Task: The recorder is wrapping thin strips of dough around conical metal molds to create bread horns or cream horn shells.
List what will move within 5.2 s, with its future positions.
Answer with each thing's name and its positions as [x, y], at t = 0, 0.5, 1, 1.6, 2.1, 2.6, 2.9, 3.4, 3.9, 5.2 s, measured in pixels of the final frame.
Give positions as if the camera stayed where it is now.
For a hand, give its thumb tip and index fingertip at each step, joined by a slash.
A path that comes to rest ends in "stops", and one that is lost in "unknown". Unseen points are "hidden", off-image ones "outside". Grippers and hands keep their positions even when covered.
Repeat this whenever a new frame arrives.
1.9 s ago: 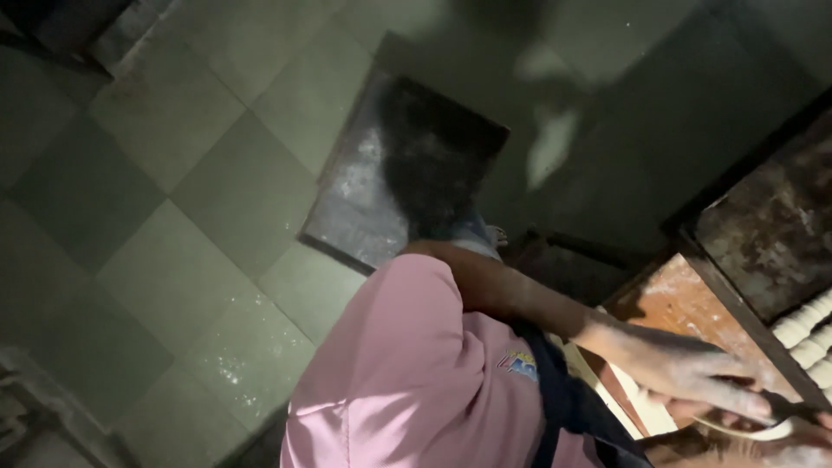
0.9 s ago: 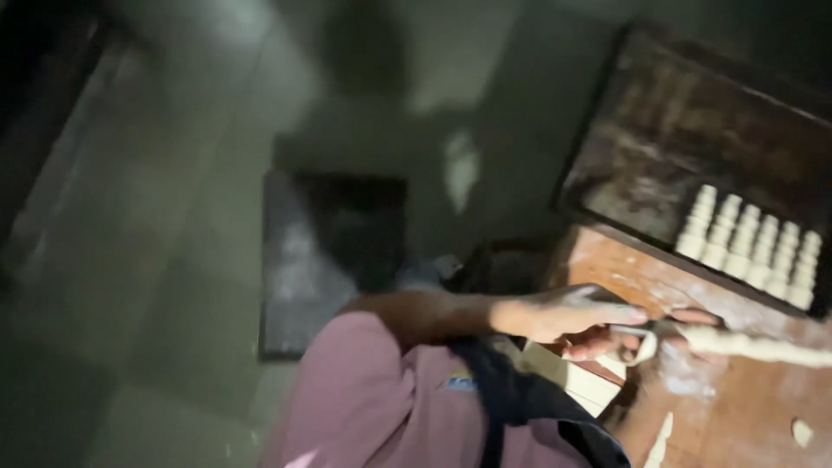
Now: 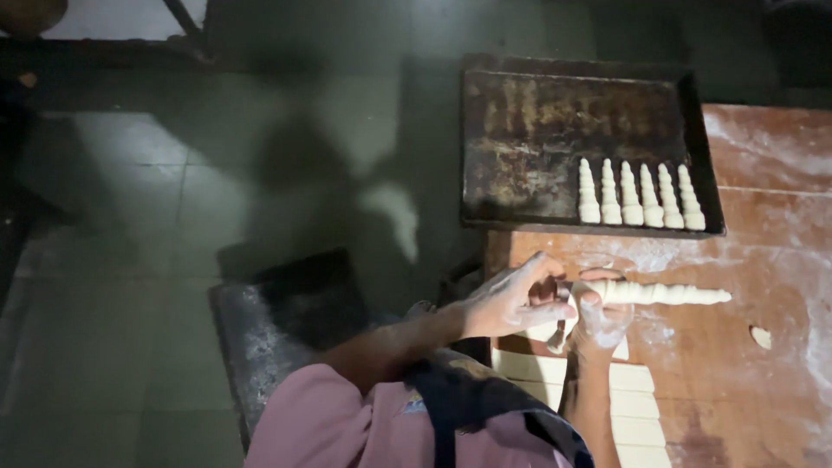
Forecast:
dough-wrapped cone mold: [646, 294] [630, 293] [629, 292] [620, 294] [600, 277] [601, 275] [585, 268] [607, 271] [568, 248] [518, 220]
left hand: [564, 298]/[558, 295] [560, 308]/[554, 289] [552, 314]/[553, 284] [545, 286]/[534, 311] [536, 297]/[547, 274] [525, 272]/[526, 270] [532, 284]/[544, 267] [520, 279]/[517, 264] [515, 287]/[530, 271] [524, 259]/[532, 232]
right hand: [586, 301]/[587, 283] [581, 304]/[575, 281] [588, 302]/[574, 283] [570, 302]/[559, 283] [573, 289]/[549, 281] [561, 290]/[553, 265] [560, 288]/[544, 278] [544, 296]/[547, 273] [550, 296]/[563, 275] [543, 276]/[551, 265]

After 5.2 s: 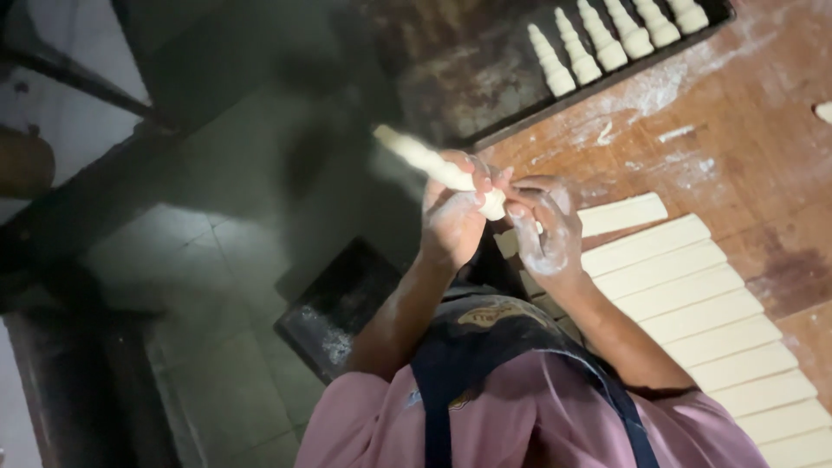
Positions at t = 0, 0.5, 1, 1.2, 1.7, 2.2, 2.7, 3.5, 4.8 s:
dough-wrapped cone mold: [439, 169] [440, 165] [502, 168] [515, 138] [519, 103] [494, 60] stops
metal cone mold: hidden hidden hidden hidden hidden hidden hidden [483, 243] [456, 179]
long dough strip: [588, 222] [588, 222] [588, 222] [588, 222] [588, 222] [588, 222] [588, 222] [588, 222] [538, 181]
left hand: [481, 197]/[470, 167] [463, 191]/[458, 156] [482, 158]/[469, 114] [495, 122]/[474, 69] [492, 83]/[495, 69] [490, 77]/[494, 66] [530, 116]/[530, 108] [463, 230]/[467, 229] [475, 208]/[470, 203]
right hand: [511, 202]/[511, 188] [497, 205]/[513, 180] [546, 214]/[557, 196] [538, 198]/[556, 182] [536, 138]/[549, 126] [565, 156]/[576, 146] outside [510, 254]/[502, 246] [615, 168]/[623, 162]

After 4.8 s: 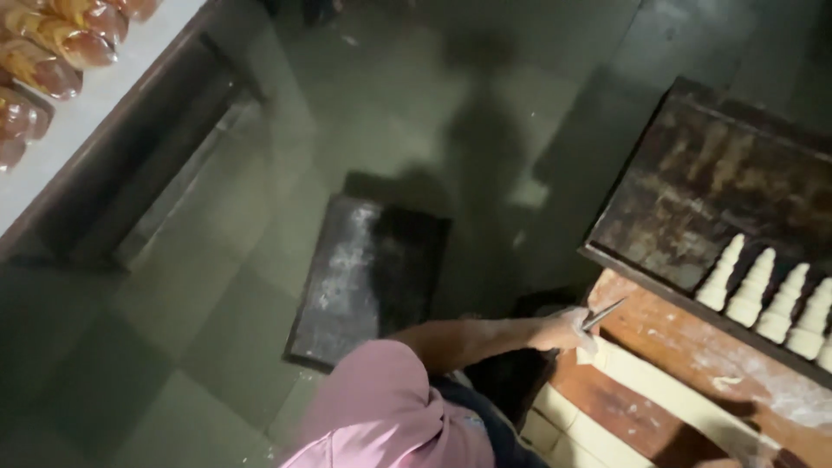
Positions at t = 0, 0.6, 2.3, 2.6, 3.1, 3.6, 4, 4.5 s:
metal cone mold: [601, 316] [627, 347] [607, 310] [617, 327] [662, 324] [658, 313] [636, 321] [636, 332]
long dough strip: [676, 396] [671, 405] [761, 467] [764, 433] [682, 397] [659, 395] [757, 417] [794, 408]
left hand: [593, 352]/[590, 342] [622, 379]/[635, 379] [597, 338]/[615, 337] [594, 344]/[617, 327] [631, 332]/[643, 310] [638, 335]/[639, 322] [623, 334]/[629, 317] [621, 331]/[636, 325]
right hand: [718, 440]/[728, 441] [637, 389]/[632, 378] outside [625, 371]/[649, 343] [615, 338]/[617, 324] [627, 346]/[632, 336] [645, 375]/[646, 367] [640, 350]/[642, 346]

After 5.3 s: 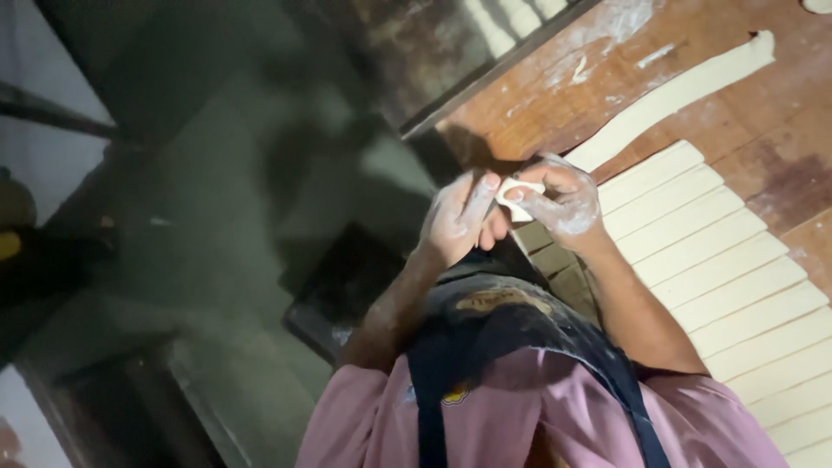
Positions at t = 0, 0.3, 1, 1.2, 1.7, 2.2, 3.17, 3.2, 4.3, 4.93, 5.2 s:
metal cone mold: [499, 198] [517, 219] [529, 176] [516, 207] [464, 171] [536, 186] [543, 161] [544, 159] [582, 138] [561, 145] [572, 144]
long dough strip: [637, 120] [668, 110] [664, 128] [641, 147] [584, 165] [558, 169] [556, 151] [557, 148] [582, 138] [561, 145] [572, 144]
left hand: [494, 179]/[505, 201] [518, 209]/[516, 218] [522, 203]/[507, 188] [486, 232]/[514, 244] [474, 209]/[450, 185] [488, 229]/[497, 236] [487, 210]/[479, 202] [493, 214]/[472, 196] [514, 212]/[502, 184] [506, 205]/[486, 176] [504, 205]/[493, 194]
right hand: [514, 197]/[514, 191] [534, 195]/[537, 166] [541, 181]/[536, 149] [519, 218]/[498, 180] [456, 195]/[454, 161] [508, 207]/[512, 178] [503, 198]/[508, 169] [503, 192]/[509, 165] [522, 191]/[518, 159] [525, 180]/[512, 163] [518, 188]/[510, 160]

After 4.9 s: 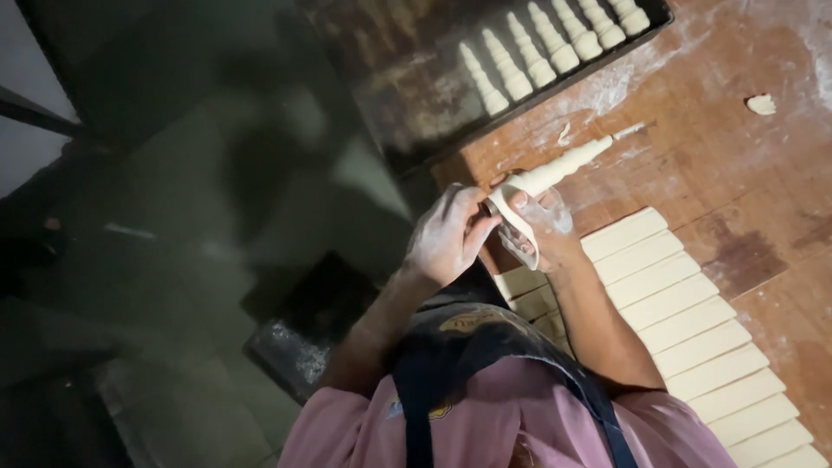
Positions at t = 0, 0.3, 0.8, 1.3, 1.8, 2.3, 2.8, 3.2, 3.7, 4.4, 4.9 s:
metal cone mold: [549, 174] [558, 175] [545, 177] [542, 184] [469, 174] [453, 174] [460, 191] [448, 178] [469, 159] [462, 122] [461, 113]
long dough strip: [549, 174] [558, 175] [545, 177] [542, 184] [469, 174] [453, 174] [460, 191] [448, 178] [469, 159] [462, 122] [461, 113]
short torn dough strip: hidden hidden hidden hidden hidden [553, 224] [558, 192] stops
left hand: [497, 221]/[482, 193] [495, 220]/[485, 210] [497, 229]/[485, 207] [463, 203]/[476, 228] [476, 206]/[475, 182] [467, 213]/[470, 191] [476, 240]/[485, 207] [465, 219]/[471, 191] [435, 161]/[421, 124] [443, 99]/[435, 87] [437, 92]/[444, 89]
right hand: [513, 202]/[501, 187] [507, 208]/[499, 184] [511, 215]/[494, 191] [493, 228]/[488, 220] [479, 225]/[491, 213] [552, 188]/[552, 182] [488, 225]/[475, 208] [542, 209]/[509, 192] [508, 214]/[512, 207] [489, 168]/[503, 154] [490, 165]/[504, 156]

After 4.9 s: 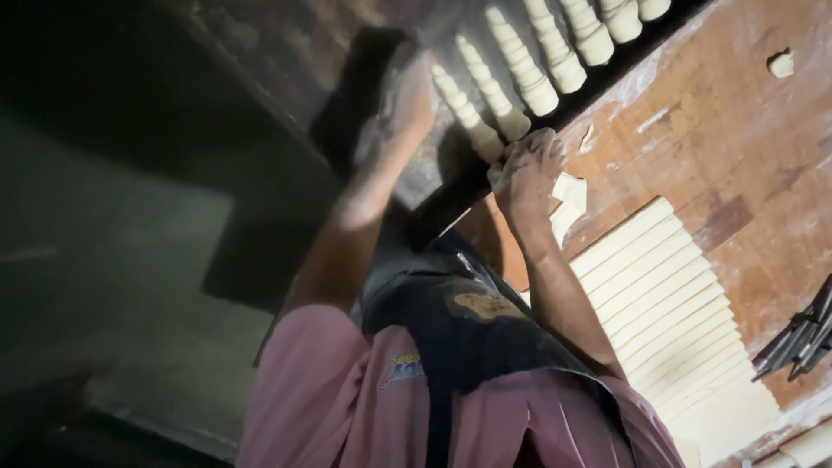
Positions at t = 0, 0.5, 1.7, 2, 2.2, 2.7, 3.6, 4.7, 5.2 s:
metal cone mold: [468, 116] [502, 21] stops
long dough strip: [468, 116] [502, 21] stops
short torn dough strip: [571, 203] [571, 203] [571, 203] [571, 203] [571, 203] [554, 173] [536, 236] [592, 146] hidden
metal cone mold: hidden hidden hidden hidden [637, 266] [470, 168] [528, 253] [564, 235] [624, 287]
left hand: [424, 68]/[431, 62] [429, 107]/[418, 73] [649, 265]/[655, 250] [642, 267]/[643, 245] [629, 254]/[634, 239] [477, 172]/[481, 175] [536, 255]/[525, 246] [607, 342]/[588, 304] [611, 323]/[598, 276]
right hand: [493, 167]/[510, 156] [511, 191]/[519, 167] [821, 368]/outside unknown

